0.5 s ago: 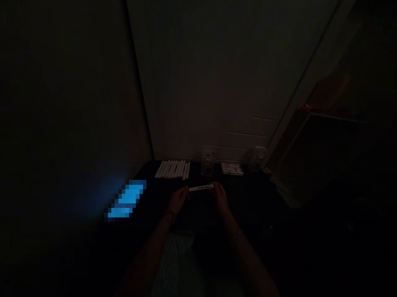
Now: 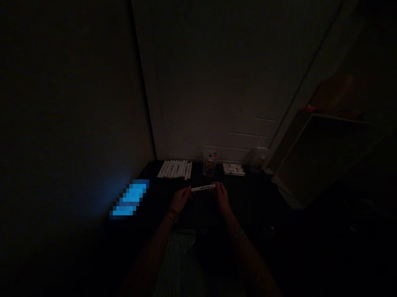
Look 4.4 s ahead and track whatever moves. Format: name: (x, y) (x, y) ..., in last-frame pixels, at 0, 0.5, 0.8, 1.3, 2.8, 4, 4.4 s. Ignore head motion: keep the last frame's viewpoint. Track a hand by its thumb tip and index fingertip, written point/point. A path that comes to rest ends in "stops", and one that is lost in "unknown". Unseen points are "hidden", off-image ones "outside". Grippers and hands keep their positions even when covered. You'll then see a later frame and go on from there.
left hand: (191, 189)/(192, 198) (197, 195)/(196, 196) (197, 197)/(196, 196) (196, 197)/(196, 195) (196, 197)/(196, 195) (191, 188)/(193, 196) (192, 189)/(194, 194)

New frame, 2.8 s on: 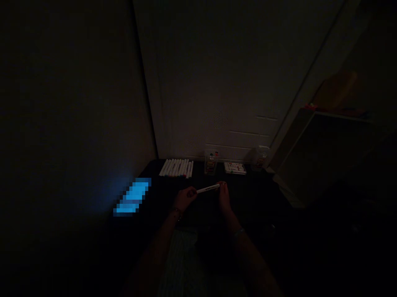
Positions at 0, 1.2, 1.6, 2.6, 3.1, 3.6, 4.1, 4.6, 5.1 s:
left hand: (197, 195)/(197, 193) (193, 186)/(195, 194) (194, 187)/(196, 192) (191, 185)/(194, 192) (192, 185)/(194, 191) (191, 184)/(193, 191) (192, 186)/(194, 190) (194, 189)/(195, 187) (195, 190)/(197, 189)
right hand: (224, 184)/(218, 185) (222, 184)/(216, 184) (223, 184)/(217, 183) (220, 184)/(215, 183) (219, 183)/(214, 190) (218, 184)/(213, 187) (219, 184)/(213, 185) (219, 184)/(211, 187) (216, 185)/(208, 189)

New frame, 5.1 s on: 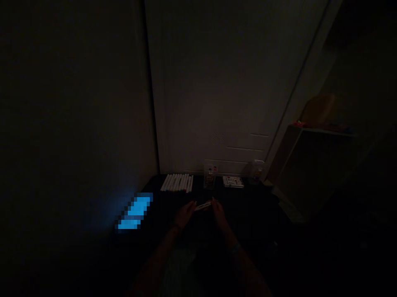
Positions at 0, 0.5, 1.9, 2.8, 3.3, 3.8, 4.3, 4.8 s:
right hand: (215, 200)/(207, 204) (214, 199)/(207, 204) (212, 201)/(209, 204) (219, 198)/(211, 199) (217, 199)/(211, 201) (219, 198)/(214, 198) stops

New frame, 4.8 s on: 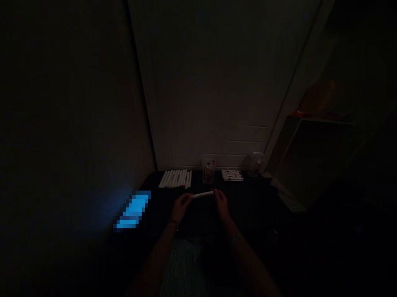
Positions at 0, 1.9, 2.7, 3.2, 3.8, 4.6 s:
right hand: (217, 192)/(213, 191) (216, 192)/(213, 201) (218, 192)/(215, 201) (217, 193)/(213, 201) stops

